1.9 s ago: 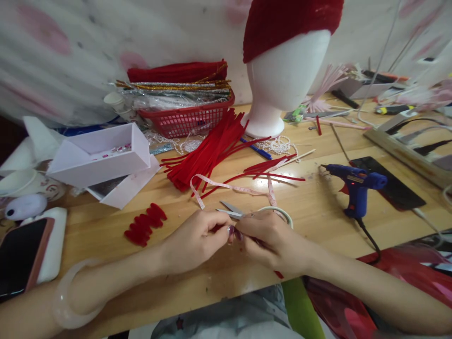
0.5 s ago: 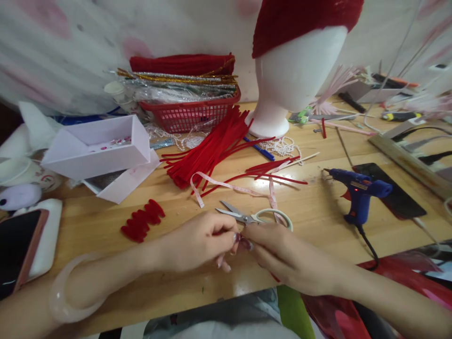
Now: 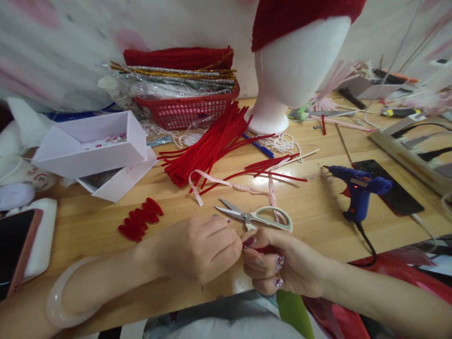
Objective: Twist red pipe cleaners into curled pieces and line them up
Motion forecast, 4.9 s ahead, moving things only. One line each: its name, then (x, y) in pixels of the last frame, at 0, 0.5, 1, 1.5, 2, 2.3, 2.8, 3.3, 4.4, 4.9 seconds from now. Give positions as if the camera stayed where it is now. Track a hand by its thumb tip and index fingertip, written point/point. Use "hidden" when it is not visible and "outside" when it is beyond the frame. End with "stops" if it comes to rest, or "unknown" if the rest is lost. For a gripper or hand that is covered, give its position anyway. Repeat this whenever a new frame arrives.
white-handled scissors: (254, 217) (254, 217) (254, 217) (254, 217) (254, 217) (254, 217) (254, 217) (254, 217) (258, 221) (262, 252)
folded red pipe cleaner: (258, 250) (259, 251) (240, 251) (244, 247) (232, 221) (223, 224) (220, 203) (220, 196) (216, 190) (227, 214)
left hand: (234, 252)/(237, 251) (234, 251)/(235, 259) (233, 251)/(225, 271) (244, 245)/(236, 260) (236, 222)/(236, 228) (233, 221)/(217, 231) (222, 189)/(205, 204) (216, 186)/(209, 195) (210, 189)/(216, 188) (226, 221)/(226, 231)
right hand: (251, 245)/(263, 260) (250, 250)/(263, 266) (252, 261)/(262, 280) (252, 250)/(249, 259) (244, 234)/(241, 244) (238, 234)/(235, 240) (227, 210)/(231, 222) (228, 204)/(232, 216) (275, 237)/(272, 233) (266, 332)/(243, 239)

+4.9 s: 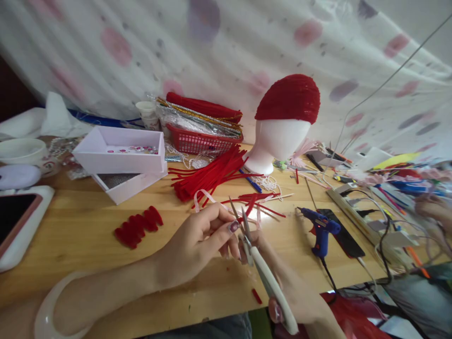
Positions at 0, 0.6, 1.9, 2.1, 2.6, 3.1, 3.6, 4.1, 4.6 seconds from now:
white-handled scissors: (257, 258) (252, 255) (253, 260) (254, 263) (263, 239) (240, 237) (235, 249) stops
folded red pipe cleaner: (240, 220) (238, 227) (245, 237) (246, 241) (237, 228) (234, 222) (238, 232) (237, 228) (236, 233)
left hand: (240, 224)/(237, 233) (233, 232)/(233, 238) (231, 239)/(243, 249) (233, 241)/(244, 250) (228, 227)/(234, 237) (234, 225)/(239, 228) (245, 234)/(235, 247) (241, 222)/(232, 239) (239, 222)/(233, 241)
right hand: (260, 319)/(239, 251) (252, 296)/(243, 258) (228, 280)/(237, 238) (230, 277)/(239, 231) (246, 234)/(262, 242) (245, 245)/(246, 235) (238, 231)/(244, 246) (242, 227)/(243, 239) (240, 230)/(240, 242)

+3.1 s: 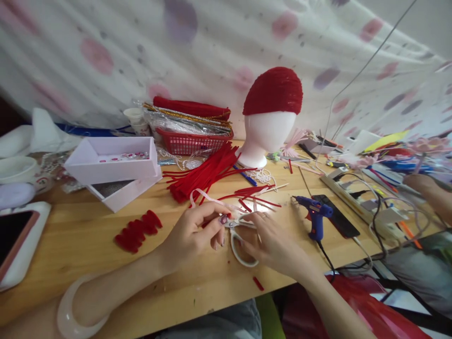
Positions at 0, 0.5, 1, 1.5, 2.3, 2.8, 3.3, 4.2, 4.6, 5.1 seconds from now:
folded red pipe cleaner: (227, 216) (233, 224) (232, 221) (232, 226) (229, 219) (222, 211) (217, 208) (224, 203) (221, 204) (218, 207)
left hand: (228, 219)/(233, 220) (238, 225)/(231, 239) (235, 215)/(229, 232) (233, 215)/(229, 234) (226, 210)/(218, 223) (220, 199)/(216, 211) (234, 208)/(221, 219) (224, 198)/(220, 213) (221, 188)/(221, 197) (209, 183)/(209, 191)
right hand: (243, 238)/(243, 227) (233, 224)/(240, 237) (238, 220)/(240, 231) (236, 223)/(237, 234) (237, 218)/(233, 224) (231, 212)/(229, 221) (224, 218)/(227, 231) (230, 211)/(229, 221) (226, 212)/(227, 222) (226, 213)/(225, 223)

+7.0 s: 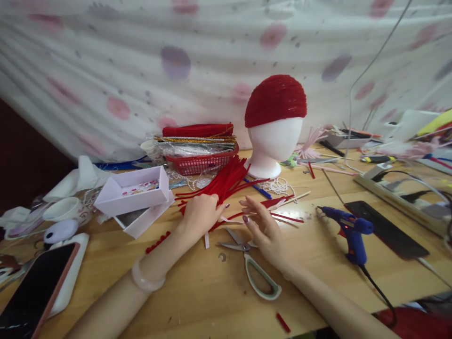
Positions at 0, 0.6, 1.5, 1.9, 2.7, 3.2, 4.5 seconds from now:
pink measuring tape: (229, 220) (267, 226) (264, 220) (272, 225) (254, 208) (245, 200) (243, 208)
red pipe cleaner: (287, 218) (287, 218) hidden hidden hidden (259, 209) (233, 187)
left hand: (223, 204)/(215, 207) (234, 211)/(231, 211) (233, 208)/(236, 208) (240, 220)/(244, 219) (224, 208)/(228, 213) (216, 195)/(220, 190) (239, 196)/(245, 207)
right hand: (247, 217)/(245, 198) (277, 194)/(270, 196) (274, 206)/(266, 206) (276, 205)/(269, 205) (280, 199)/(273, 199) (266, 202)/(266, 208) (243, 214)/(238, 218)

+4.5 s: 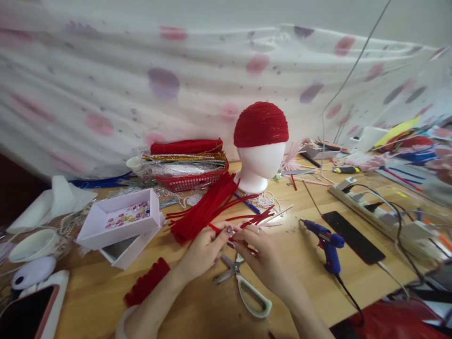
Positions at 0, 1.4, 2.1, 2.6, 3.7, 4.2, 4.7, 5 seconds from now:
white-handled scissors: (239, 277) (295, 254) stops
pink measuring tape: (237, 241) (252, 250) (222, 251) (206, 247) (226, 248) (221, 255) (224, 261) (226, 279)
red pipe cleaner: (230, 237) (220, 229) (235, 233) (225, 249) (286, 259) (286, 314) (259, 275) (243, 252)
small red pipe cleaner scrap: (271, 335) (271, 335) (271, 335) (271, 335) (271, 335) (276, 309) hidden hidden
left hand: (232, 226)/(238, 232) (214, 214)/(215, 224) (235, 230)/(229, 243) (190, 240)/(189, 249) (194, 228)/(191, 223) (196, 251)/(189, 243) (216, 258)/(212, 255) (226, 273)/(221, 271)
right hand: (236, 242)/(232, 245) (295, 255)/(293, 258) (239, 238)/(234, 248) (220, 230)/(223, 235) (281, 271)/(285, 270) (292, 319)/(290, 328) (433, 321)/(408, 314) (250, 257)/(245, 263)

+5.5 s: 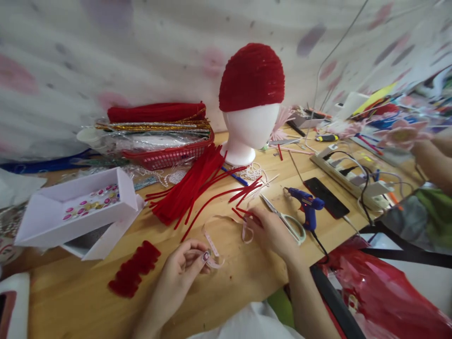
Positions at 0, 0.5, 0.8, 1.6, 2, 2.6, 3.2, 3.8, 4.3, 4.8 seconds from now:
pink measuring tape: (214, 250) (217, 252) (223, 221) (219, 249) (215, 260) (208, 237) (206, 238) (208, 237) (203, 232) (203, 229)
red pipe cleaner: (247, 215) (379, 250) (230, 259) (225, 246) (228, 257) (214, 237) (213, 240) (213, 236) (208, 233) (208, 230)
left hand: (212, 252)/(207, 251) (214, 243)/(215, 246) (213, 244)/(214, 235) (217, 244)/(221, 236) (206, 239)/(208, 232) (192, 222)/(193, 217) (190, 217)/(191, 211) (193, 219)/(198, 213) (197, 218)/(200, 214) (196, 218)/(199, 210)
right hand: (247, 217)/(248, 227) (371, 267)/(355, 256) (225, 256)/(220, 263) (228, 247)/(228, 261) (230, 244)/(223, 272) (226, 244)/(218, 237) (221, 235)/(208, 233) (217, 234)/(205, 236) (214, 236)/(206, 241) (216, 235)/(207, 242)

